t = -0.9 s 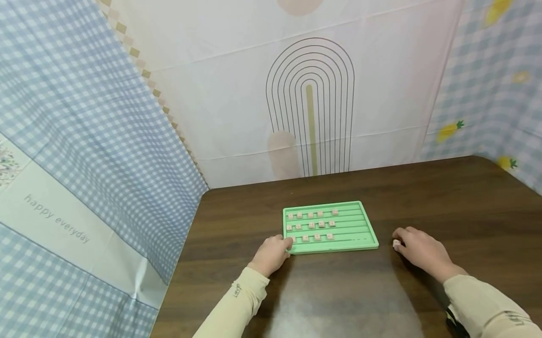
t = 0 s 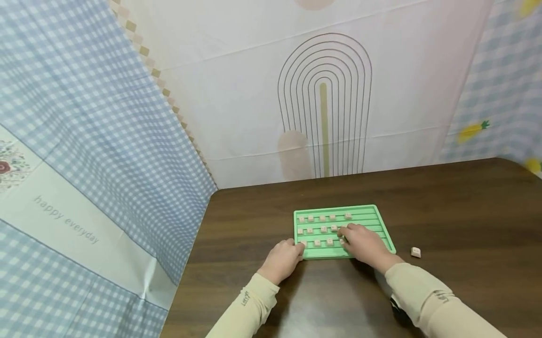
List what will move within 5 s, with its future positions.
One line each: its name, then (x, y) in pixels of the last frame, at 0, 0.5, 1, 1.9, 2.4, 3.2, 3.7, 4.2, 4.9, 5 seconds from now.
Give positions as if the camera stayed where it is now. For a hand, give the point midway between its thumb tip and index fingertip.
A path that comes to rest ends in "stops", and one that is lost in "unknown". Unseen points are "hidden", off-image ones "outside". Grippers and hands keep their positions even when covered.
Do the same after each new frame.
pale pink keycap: (342, 241) (341, 241) (399, 230) (430, 258) stops
pale pink keycap: (330, 242) (330, 242) (330, 242) (330, 242) (330, 242) (338, 241) (343, 240) (440, 249) (444, 255) (444, 256)
right hand: (342, 240) (342, 240) (397, 232) (430, 256) (371, 243) (329, 239) (344, 238) (438, 249) (438, 253) (427, 247)

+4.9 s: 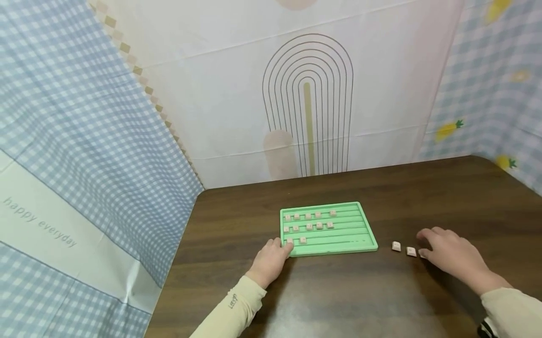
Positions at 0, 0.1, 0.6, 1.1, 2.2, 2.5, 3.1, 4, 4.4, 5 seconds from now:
pale pink keycap: (303, 240) (303, 240) (303, 240) hidden (404, 232) (436, 250) stops
pale pink keycap: (290, 241) (290, 241) (290, 241) (290, 241) (290, 241) (290, 241) (290, 241) (289, 242) (289, 242) (344, 234)
right hand: (417, 246) (407, 241) (326, 237) (300, 237) (401, 233) (433, 251) (426, 240) (291, 238) (292, 239) (346, 235)

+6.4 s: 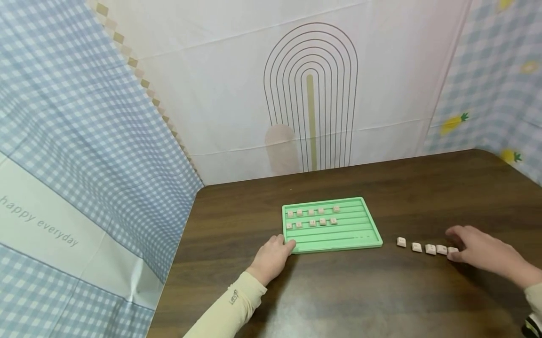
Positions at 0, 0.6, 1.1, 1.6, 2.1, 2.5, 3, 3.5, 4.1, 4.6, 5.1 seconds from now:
pale pink keycap: (334, 222) (334, 222) (332, 221) (368, 209) (398, 228) stops
pale pink keycap: (323, 223) (323, 223) (323, 223) (323, 223) (323, 223) (323, 223) (323, 223) (321, 222) (362, 214) (412, 228) (412, 229)
right hand: (446, 243) (343, 220) (333, 220) (368, 211) (398, 230) (397, 225) (336, 221) (321, 223) (362, 216) (413, 231) unknown

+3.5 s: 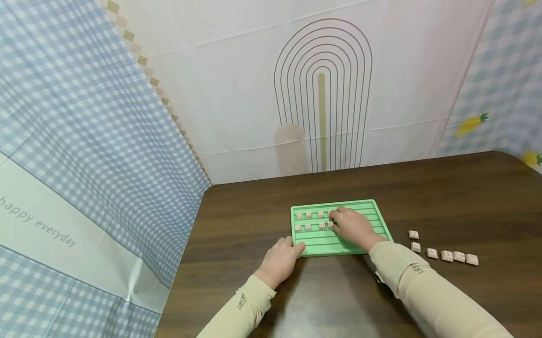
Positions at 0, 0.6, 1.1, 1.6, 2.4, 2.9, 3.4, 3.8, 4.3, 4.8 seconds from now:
pale pink keycap: (331, 224) (375, 217) (429, 234) stops
pale pink keycap: (322, 225) (322, 225) (322, 225) (322, 225) (322, 225) (328, 225) (415, 224) (443, 235) stops
right hand: (331, 226) (375, 220) (429, 236) unknown

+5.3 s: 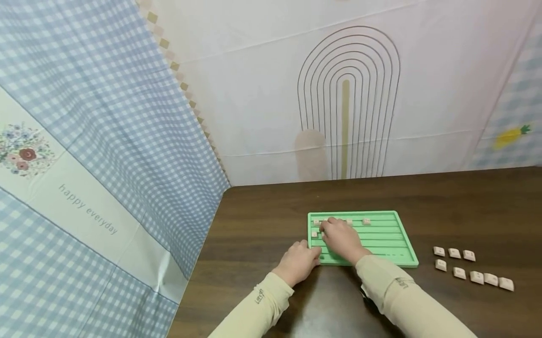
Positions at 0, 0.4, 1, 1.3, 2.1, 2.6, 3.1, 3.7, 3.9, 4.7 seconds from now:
pale pink keycap: (323, 234) (355, 231) (489, 254) (485, 255) stops
pale pink keycap: (314, 235) (314, 235) (314, 235) (314, 235) (314, 235) (314, 235) (319, 232) (415, 224) (469, 233) (496, 262)
right hand: (324, 232) (353, 228) (480, 253) (480, 256) (367, 228) (317, 233) (320, 232) (414, 223) (464, 232) (484, 242)

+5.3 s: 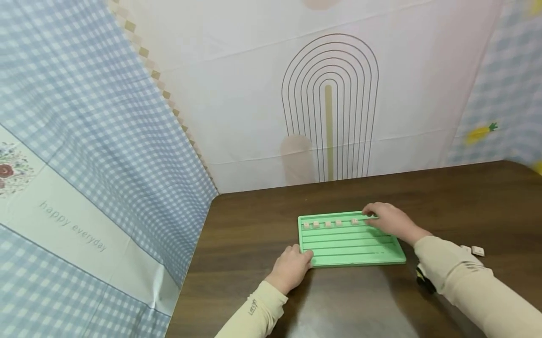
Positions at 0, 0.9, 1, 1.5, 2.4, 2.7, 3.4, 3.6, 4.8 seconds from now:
pale pink keycap: (355, 222) (374, 212) (390, 211) (419, 234) stops
pale pink keycap: (339, 223) (339, 223) (339, 223) (339, 223) (339, 223) (338, 224) (346, 219) (366, 215) hidden
right hand: (366, 219) (374, 213) (388, 213) (421, 235) (348, 220) (335, 222) (346, 218) (365, 215) (397, 220)

